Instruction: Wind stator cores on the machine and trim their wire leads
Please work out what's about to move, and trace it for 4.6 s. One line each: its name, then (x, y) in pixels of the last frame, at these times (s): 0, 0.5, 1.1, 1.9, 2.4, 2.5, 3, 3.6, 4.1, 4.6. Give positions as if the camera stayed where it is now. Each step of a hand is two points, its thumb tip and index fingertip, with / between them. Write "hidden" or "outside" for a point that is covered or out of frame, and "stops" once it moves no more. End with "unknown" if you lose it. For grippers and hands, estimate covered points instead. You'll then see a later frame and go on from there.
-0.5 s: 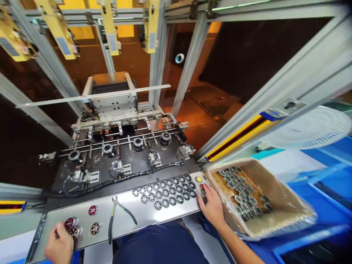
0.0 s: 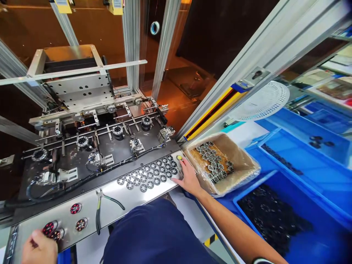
left hand: (40, 233)/(43, 229) (40, 233)/(42, 231) (40, 234)/(42, 233) (41, 234)/(42, 232) (39, 237)/(41, 237) (39, 238)/(41, 238) stops
right hand: (173, 177)/(180, 160) (167, 179)/(171, 162) (154, 188)/(154, 170) (164, 177)/(165, 164) (182, 173)/(182, 165) (182, 174)/(182, 166) (183, 177)/(183, 167) stops

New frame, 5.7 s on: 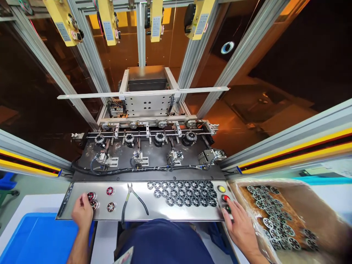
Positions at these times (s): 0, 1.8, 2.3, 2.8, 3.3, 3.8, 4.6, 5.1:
left hand: (85, 195)/(85, 195) (66, 199)/(68, 195) (90, 157)/(91, 152) (102, 151)/(103, 143) (99, 153)/(102, 143) (109, 146)/(108, 141) (131, 150)/(131, 139) (130, 147)/(131, 137)

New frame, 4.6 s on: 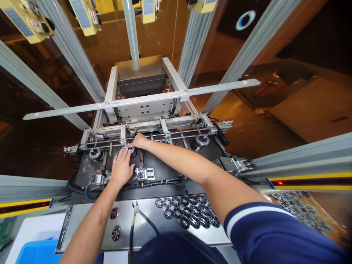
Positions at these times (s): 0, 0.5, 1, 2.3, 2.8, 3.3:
left hand: (132, 164)/(131, 150) (131, 162)/(130, 150) (165, 156)/(165, 144) (186, 147)/(186, 139) (195, 152)/(208, 137) (195, 151)/(207, 137)
right hand: (129, 143)/(132, 141) (166, 143)/(170, 146) (169, 145)/(170, 142) (203, 134)/(204, 132) (203, 128)/(204, 126) unknown

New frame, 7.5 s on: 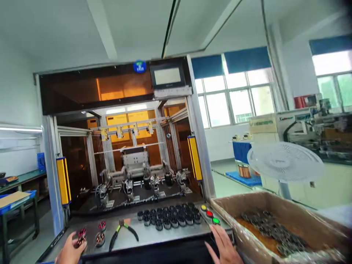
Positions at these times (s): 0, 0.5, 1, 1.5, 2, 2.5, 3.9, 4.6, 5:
copper-wound stator core: (80, 242) (68, 246) outside outside outside outside outside outside outside
left hand: (94, 239)/(87, 231) (71, 239)/(66, 239) outside outside outside outside outside outside outside
right hand: (206, 245)/(207, 229) (201, 247)/(202, 229) outside outside outside outside outside outside outside

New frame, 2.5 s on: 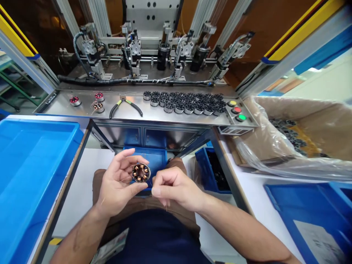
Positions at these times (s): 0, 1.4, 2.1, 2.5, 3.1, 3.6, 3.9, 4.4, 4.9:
copper-wound stator core: (141, 173) (142, 170) (145, 179) (146, 178) (141, 174) (142, 176) (141, 178) (143, 178) (149, 183)
left hand: (147, 184)/(135, 153) (149, 179)/(141, 157) (148, 184)/(145, 168) (148, 184)/(146, 168) (149, 180)/(143, 163) (147, 182)/(144, 165) (146, 186)/(147, 168) (148, 183)/(146, 166) (155, 196)/(157, 176)
right hand: (152, 192)/(159, 197) (156, 176)/(163, 183) (156, 171)/(158, 178) (152, 181)/(156, 172) (155, 176)/(157, 181) (159, 174)/(160, 181) (157, 179)/(155, 174) (160, 190)/(157, 185) (154, 199)/(151, 196)

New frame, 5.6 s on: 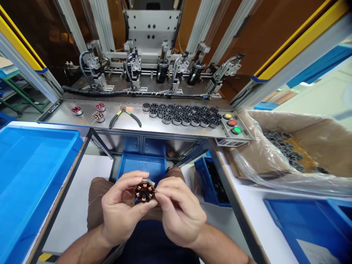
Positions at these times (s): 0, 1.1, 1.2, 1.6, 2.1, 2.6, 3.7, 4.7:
copper-wound stator core: (145, 193) (147, 186) (147, 187) (148, 195) (148, 192) (153, 196) (147, 204) (140, 183)
left hand: (156, 200)/(143, 182) (135, 197)/(142, 183) (134, 199)/(137, 185) (142, 195)/(154, 195) (141, 203)/(136, 190) (152, 200)/(159, 191) (130, 209)/(136, 185) (137, 195)/(142, 177)
right hand: (159, 192)/(153, 194) (160, 181)/(157, 189) (160, 182)/(158, 191) (163, 198)/(157, 199) (161, 185)/(159, 192) (166, 208)/(163, 206) (161, 198)/(156, 206) (152, 183)/(150, 191)

